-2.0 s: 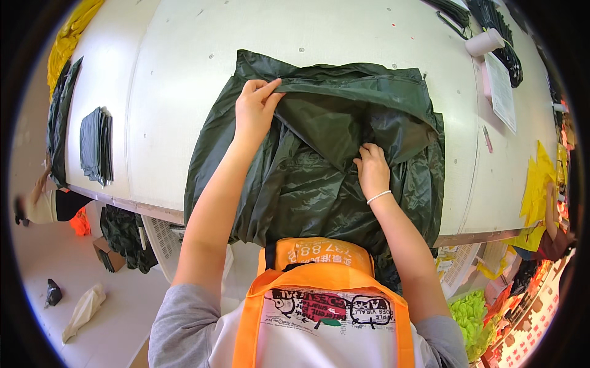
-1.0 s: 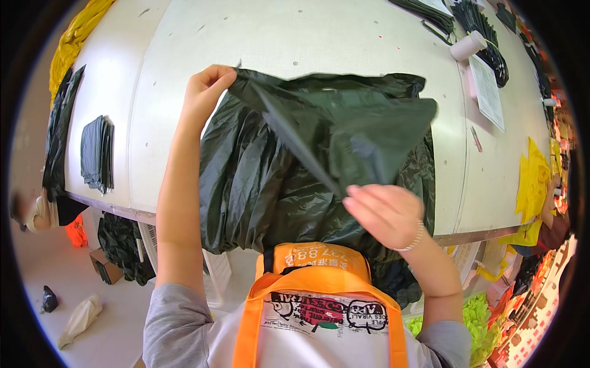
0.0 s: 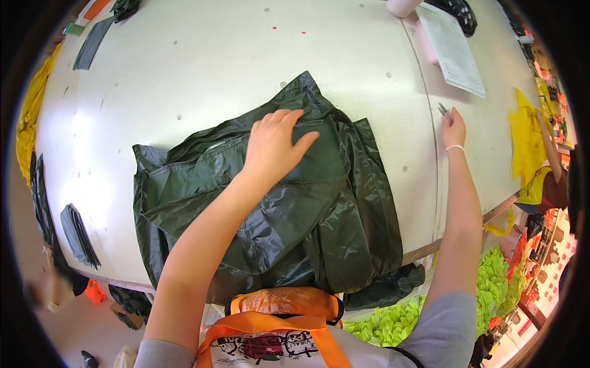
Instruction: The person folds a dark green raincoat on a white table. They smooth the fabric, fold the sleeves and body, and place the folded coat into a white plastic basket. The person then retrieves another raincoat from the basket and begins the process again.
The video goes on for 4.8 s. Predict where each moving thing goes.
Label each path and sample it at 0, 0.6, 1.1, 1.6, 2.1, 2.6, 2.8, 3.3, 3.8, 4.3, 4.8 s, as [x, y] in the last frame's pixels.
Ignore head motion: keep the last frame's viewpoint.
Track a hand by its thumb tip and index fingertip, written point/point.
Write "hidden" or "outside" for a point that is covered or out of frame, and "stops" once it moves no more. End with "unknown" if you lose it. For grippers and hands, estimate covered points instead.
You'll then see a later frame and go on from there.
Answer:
dark green raincoat: [281, 198] [271, 201] [267, 197] [257, 198] [232, 220] [214, 226] [217, 218] [229, 211] [233, 225] [229, 217] [233, 220]
small thread snips: [445, 113] [341, 131] [340, 121] [394, 111] [424, 149] stops
left hand: [313, 139]/[299, 119] [322, 127]/[320, 124] [320, 122]/[323, 119] [268, 138]/[264, 121] [146, 196]/[158, 197] [163, 197]/[168, 199] [158, 199]/[158, 193] [241, 213]/[240, 195] [235, 207]/[238, 192] [238, 224]/[240, 212] [233, 220]/[234, 209]
right hand: [448, 118]/[452, 110] [342, 139]/[348, 125] [337, 127]/[341, 115] [393, 118]/[399, 110] [261, 218]/[252, 195] [316, 202]/[333, 183] [335, 178]/[347, 158] [250, 232]/[247, 214] [256, 228]/[265, 220] [245, 230]/[244, 216] [249, 200]/[253, 195]

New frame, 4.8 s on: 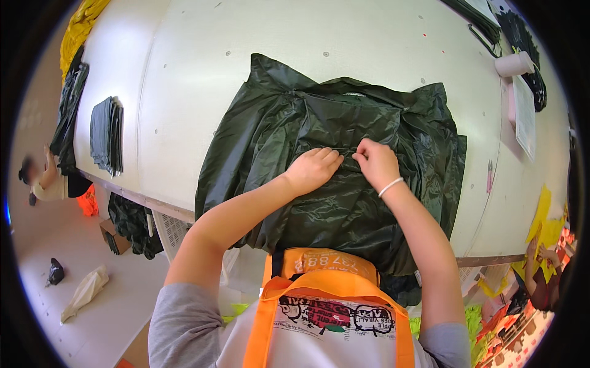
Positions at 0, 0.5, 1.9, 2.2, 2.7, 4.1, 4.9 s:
dark green raincoat: [332, 170] [334, 173] [341, 168] [343, 163] [340, 165] [359, 167] [372, 164]
left hand: [332, 170]/[340, 160] [342, 161]/[348, 148] [331, 91]/[324, 79] [315, 72]/[313, 67] [308, 81]/[306, 78] [393, 115]/[394, 95] [362, 79]/[353, 80]
right hand: [356, 157]/[362, 154] [357, 145]/[364, 145] [357, 122]/[359, 111] [357, 117]/[357, 110] [355, 112]/[363, 110] [405, 103]/[407, 95] [418, 98]/[423, 101]

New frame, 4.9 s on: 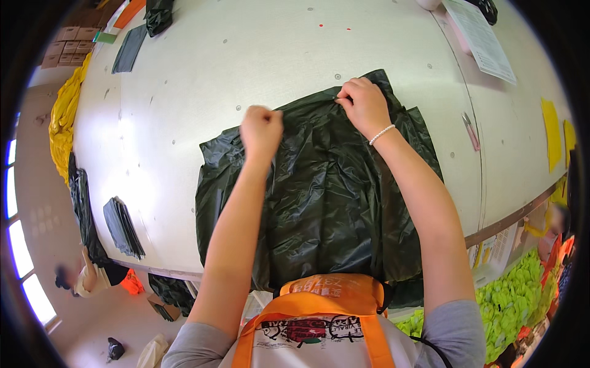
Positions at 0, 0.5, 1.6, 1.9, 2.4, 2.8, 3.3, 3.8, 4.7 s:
dark green raincoat: [321, 189] [320, 195] [241, 244] [237, 244] [230, 244] [235, 248] [239, 242] [318, 193] [345, 200]
small thread snips: [471, 132] hidden [166, 225] [163, 227] [146, 236] [145, 247] [160, 203] [401, 91] [409, 105]
left hand: [278, 113]/[271, 119] [214, 166]/[193, 167] [201, 199]/[204, 192] [198, 200]/[202, 191] [199, 202]/[189, 203] [205, 204]/[192, 206] [203, 198]/[195, 199] [313, 113]/[293, 78] [381, 130]/[381, 125]
right hand: [340, 99]/[345, 99] [440, 101]/[446, 90] [208, 197]/[206, 184] [204, 194]/[204, 185] [188, 194]/[182, 186] [191, 202]/[183, 197] [212, 158]/[210, 141] [397, 97]/[395, 101] [393, 113]/[394, 117]

